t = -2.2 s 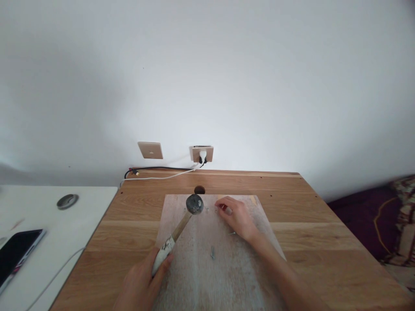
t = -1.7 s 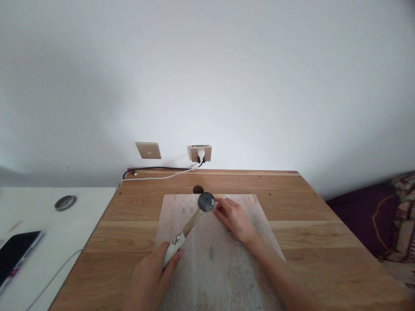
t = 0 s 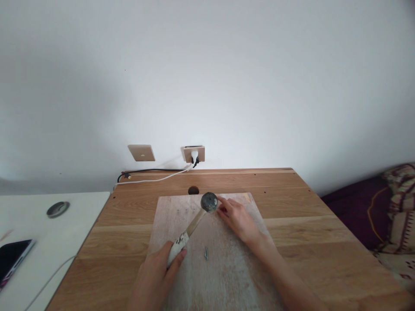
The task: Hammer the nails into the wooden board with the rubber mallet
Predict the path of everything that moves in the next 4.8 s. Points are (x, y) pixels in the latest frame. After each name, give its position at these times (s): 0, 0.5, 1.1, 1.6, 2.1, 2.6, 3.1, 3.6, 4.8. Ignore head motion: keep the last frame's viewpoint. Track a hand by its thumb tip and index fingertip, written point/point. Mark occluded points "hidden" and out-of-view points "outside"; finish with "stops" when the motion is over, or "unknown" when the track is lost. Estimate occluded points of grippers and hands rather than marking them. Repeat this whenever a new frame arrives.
rubber mallet with white grip: (193, 226) (200, 222) (196, 222) (200, 224) (203, 223) (209, 223) (201, 222) (206, 223) (226, 226)
small metal nail: (206, 253) (206, 253) (227, 216) (229, 210) (227, 209) hidden hidden hidden hidden
small metal nail: hidden hidden (206, 256) (206, 256) (206, 256) (206, 256) (217, 234) (238, 209) hidden
left hand: (180, 250)/(179, 260) (190, 244)/(187, 252) (186, 245)/(183, 256) (190, 246)/(187, 256) (193, 246)/(190, 256) (200, 242)/(195, 253) (195, 244)/(191, 256) (199, 245)/(195, 257) (210, 251)/(209, 256)
right hand: (220, 210)/(214, 201) (216, 251)/(212, 253) (229, 219)/(224, 221) (233, 210)/(229, 212) (231, 210)/(227, 205) (234, 224)/(230, 222) (223, 237)/(220, 241) (242, 210)/(238, 209) (269, 223)/(269, 212)

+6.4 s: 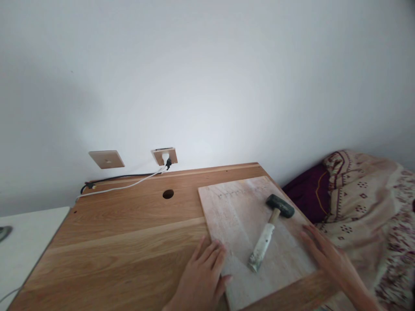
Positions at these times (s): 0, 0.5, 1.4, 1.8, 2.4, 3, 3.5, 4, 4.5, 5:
pale wooden board: (257, 233) (190, 248) (187, 251) stops
right hand: (307, 241)/(298, 231) (250, 234)/(244, 230) (199, 204)/(205, 206) (205, 187)/(205, 199) (201, 182)/(198, 195) (189, 191)/(189, 201) (177, 208)/(179, 212) (160, 223)/(153, 219) (222, 223)/(217, 219) (237, 239)/(235, 227)

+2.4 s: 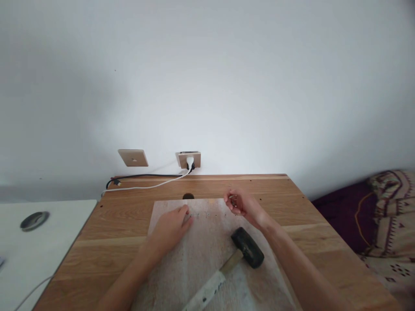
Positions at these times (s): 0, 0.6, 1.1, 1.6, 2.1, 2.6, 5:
left hand: (189, 217)/(187, 220) (192, 219)/(187, 222) (177, 210)/(179, 214) (186, 221)/(194, 226) (205, 245)/(211, 247) (156, 292)/(161, 261) unknown
right hand: (226, 192)/(222, 205) (212, 199)/(211, 210) (198, 215)/(199, 220) (187, 235)/(179, 229) (255, 245)/(246, 237) (265, 262)/(262, 247) (231, 252)/(226, 252)

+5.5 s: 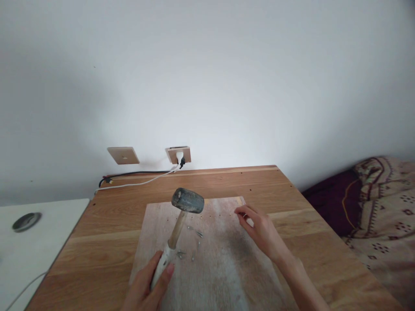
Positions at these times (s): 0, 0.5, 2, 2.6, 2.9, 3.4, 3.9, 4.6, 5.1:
rubber mallet with white grip: hidden hidden (213, 226) (216, 227) (195, 220) (175, 223) (188, 223) (201, 227) (193, 226)
small metal nail: (237, 214) (228, 211) (230, 218) hidden hidden hidden hidden hidden hidden
small metal nail: hidden hidden hidden hidden hidden (203, 215) (220, 214) (221, 216) hidden
right hand: (239, 215)/(232, 217) (235, 215)/(226, 214) (234, 218)/(230, 208) (236, 219)/(239, 200) (227, 223)/(223, 218) (208, 218)/(201, 220) (224, 215)/(217, 218) (225, 217)/(224, 197) (220, 230)/(216, 229)

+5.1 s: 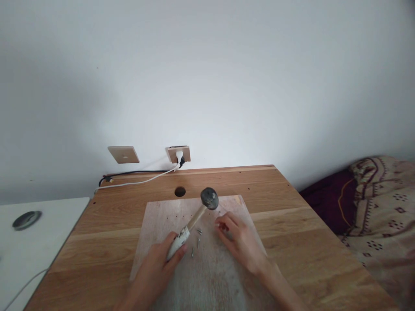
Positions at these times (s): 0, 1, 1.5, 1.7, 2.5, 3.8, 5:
rubber mallet with white grip: (193, 223) (178, 222) (180, 222) (186, 223) (180, 225) (169, 225) (178, 229)
small metal nail: hidden (199, 239) (199, 239) (199, 239) (199, 237) (199, 211) (198, 214)
left hand: (184, 244)/(182, 249) (171, 246)/(171, 251) (173, 246)/(172, 251) (176, 247)/(176, 248) (172, 248)/(172, 251) (160, 250)/(163, 251) (166, 254)/(168, 256)
right hand: (219, 227)/(215, 226) (213, 214)/(210, 218) (213, 213)/(205, 210) (213, 214)/(210, 204) (202, 239)/(198, 237) (205, 213)/(197, 212) (203, 217)/(200, 203)

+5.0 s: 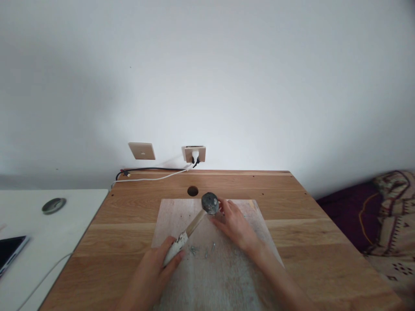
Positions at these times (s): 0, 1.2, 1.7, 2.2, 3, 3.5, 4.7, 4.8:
rubber mallet with white grip: (192, 228) (176, 224) (176, 224) (183, 230) (175, 226) (166, 228) (180, 232) (180, 231)
small metal nail: (214, 245) (209, 226) (205, 216) (204, 216) hidden hidden hidden hidden
small metal nail: hidden (207, 254) (207, 254) (207, 254) (200, 252) (198, 215) (203, 220) hidden
left hand: (181, 251)/(181, 253) (168, 249)/(169, 250) (168, 249)/(170, 253) (172, 256)/(173, 259) (163, 252)/(166, 251) (154, 255)/(157, 255) (164, 257)/(167, 257) (164, 256)/(167, 257)
right hand: (216, 218)/(214, 204) (216, 231)/(206, 229) (209, 216)/(203, 217) (209, 217)/(205, 204) (205, 255)/(203, 264) (201, 216)/(196, 218) (210, 220)/(206, 208) (210, 225)/(205, 218)

